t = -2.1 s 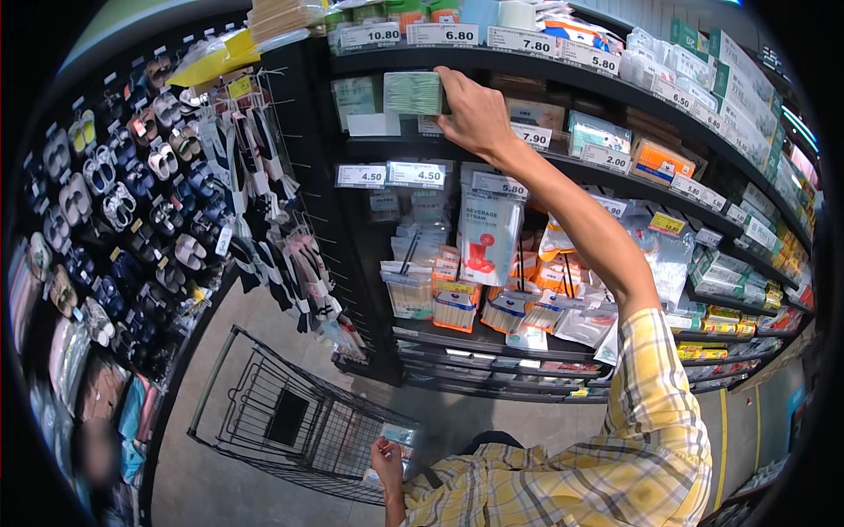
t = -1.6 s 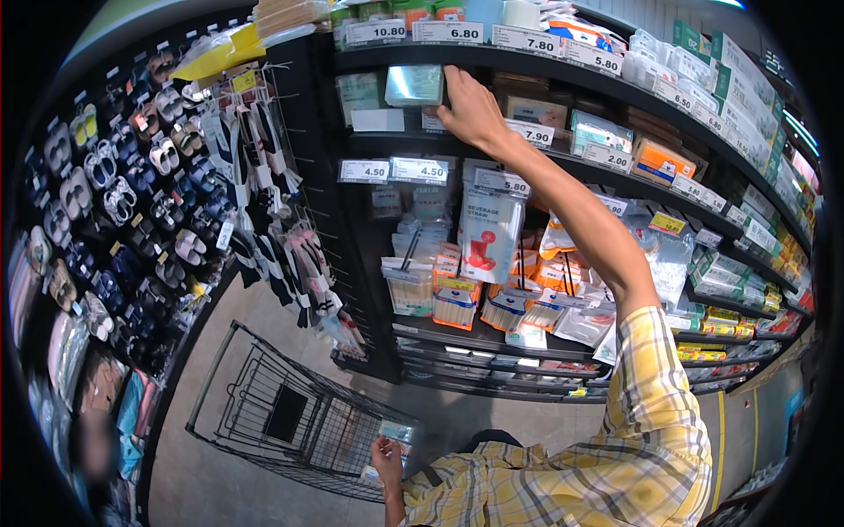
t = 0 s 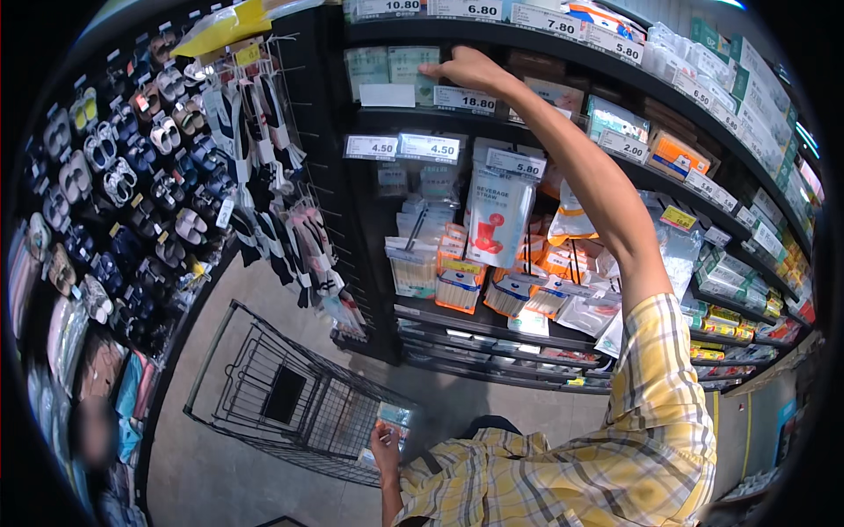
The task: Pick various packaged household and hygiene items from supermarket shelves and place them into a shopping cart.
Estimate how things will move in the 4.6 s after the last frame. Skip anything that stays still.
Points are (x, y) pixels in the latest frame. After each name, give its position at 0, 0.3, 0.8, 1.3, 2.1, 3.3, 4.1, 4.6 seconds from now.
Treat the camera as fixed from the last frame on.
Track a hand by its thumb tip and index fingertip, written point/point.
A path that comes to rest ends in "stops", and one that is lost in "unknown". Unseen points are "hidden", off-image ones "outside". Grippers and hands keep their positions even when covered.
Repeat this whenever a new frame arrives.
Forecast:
tan and pink cotton swab pack: (368, 458) (368, 458) (368, 458) (374, 462) (377, 448) (535, 149) (499, 144) (511, 96)
left hand: (396, 434)/(384, 427) (398, 439)/(386, 434) (400, 453)/(388, 452) (385, 470)/(369, 467) (360, 443)/(353, 445) (542, 145)/(536, 135) (522, 153)/(510, 122) (512, 109)/(514, 79)
right hand: (419, 72)/(440, 72) (421, 86)/(454, 74) (505, 329)/(498, 315) (631, 483)/(631, 477) (524, 420)/(526, 409) (600, 149)/(593, 131) (595, 162)/(597, 126) (601, 117)/(605, 86)

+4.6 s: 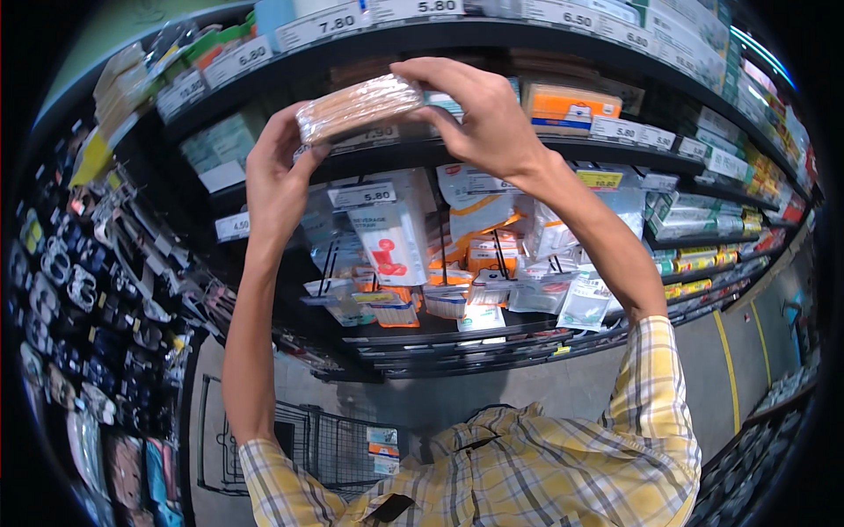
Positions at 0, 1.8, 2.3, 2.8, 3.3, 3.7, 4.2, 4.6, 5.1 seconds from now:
small white panda swab pack: (385, 465) (385, 465) (385, 465) (386, 468) (391, 475) (339, 457) (444, 343) (524, 269) (501, 182)
left hand: (323, 145)/(315, 110) (276, 177)/(260, 143) (354, 472)/(346, 471) (404, 472)/(379, 467) (401, 482)/(383, 480) (335, 465)/(323, 467) (424, 350)/(417, 344) (496, 274)/(486, 257) (475, 175)/(467, 167)

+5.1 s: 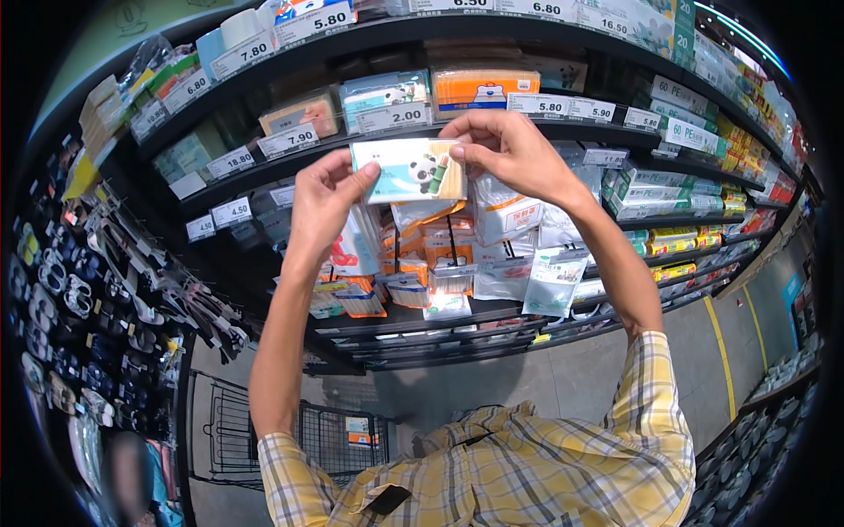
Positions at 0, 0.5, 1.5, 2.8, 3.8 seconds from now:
small white panda swab pack: (409, 170) (370, 84) (381, 94) (391, 107) hidden
left hand: (377, 166)/(377, 159) (334, 97)/(332, 85) (341, 92)/(335, 74) (347, 95)/(350, 67) (376, 431)/(355, 429)
right hand: (459, 150)/(449, 143) (421, 77)/(420, 64) (418, 67)/(420, 58) (456, 88)/(426, 60) (623, 438)/(622, 436)

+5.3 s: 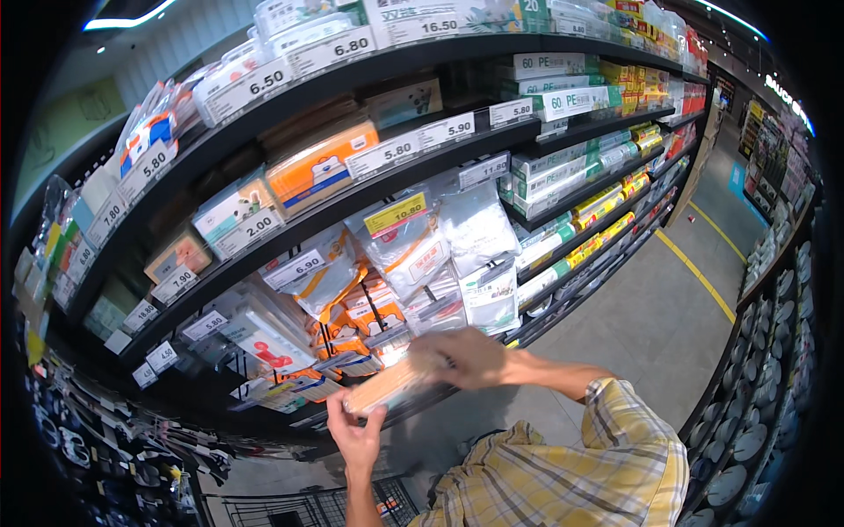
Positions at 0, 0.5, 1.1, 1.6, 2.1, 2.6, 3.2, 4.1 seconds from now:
large teal and tan swab pack: (392, 385) (485, 94) (432, 104) (427, 108) (421, 111) (457, 102) stops
orange bear swab pack: (384, 507) (384, 507) (384, 507) (384, 507) (384, 507) (384, 507) (384, 507) (416, 498)
left hand: (380, 407)/(353, 394) (426, 373)/(409, 345) (384, 419)/(369, 404) (387, 427)/(374, 415) (392, 437)/(380, 425) (395, 446)/(384, 437) (370, 526)/(361, 526) (410, 501)/(402, 508)
right hand: (430, 382)/(412, 346) (537, 109)/(538, 78) (462, 94)/(469, 83) (453, 96)/(470, 98) (455, 95)/(455, 91) (466, 93)/(468, 77) (484, 322)/(476, 319) (602, 408)/(605, 402)

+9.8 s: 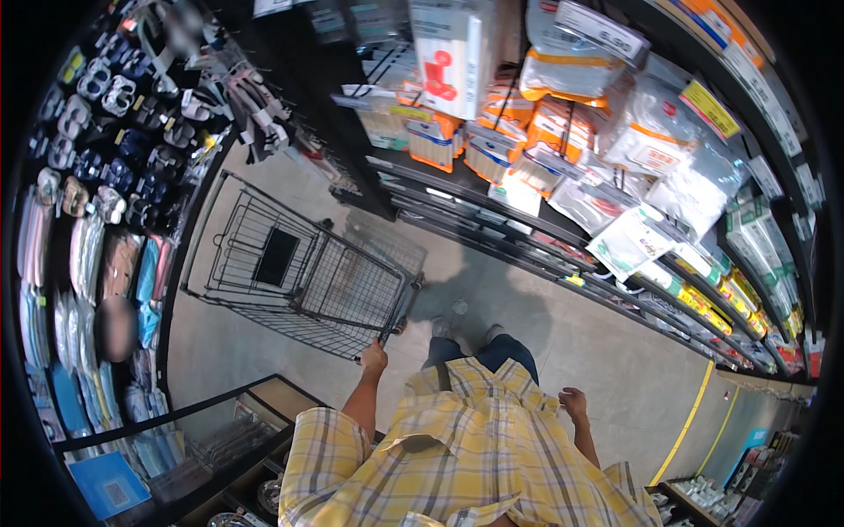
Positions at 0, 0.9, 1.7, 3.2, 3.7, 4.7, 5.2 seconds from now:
black wire shopping cart: (306, 270) (342, 292) (323, 284) (346, 292) stops
white bag of PE food covers: (699, 191) (699, 191) (694, 177) (702, 204) (712, 219) (714, 258) (662, 278)
left hand: (381, 343)/(376, 341) (404, 359)/(394, 357) (389, 350)/(384, 349) (447, 279)/(444, 265) (445, 294)/(442, 281) (465, 296)/(464, 283) (551, 322)/(555, 289)
right hand: (560, 394)/(563, 389) (642, 308)/(647, 297) (694, 187)/(719, 192) (730, 209)/(730, 210) (736, 232)/(733, 228) (737, 287)/(732, 278) (682, 324)/(686, 304)

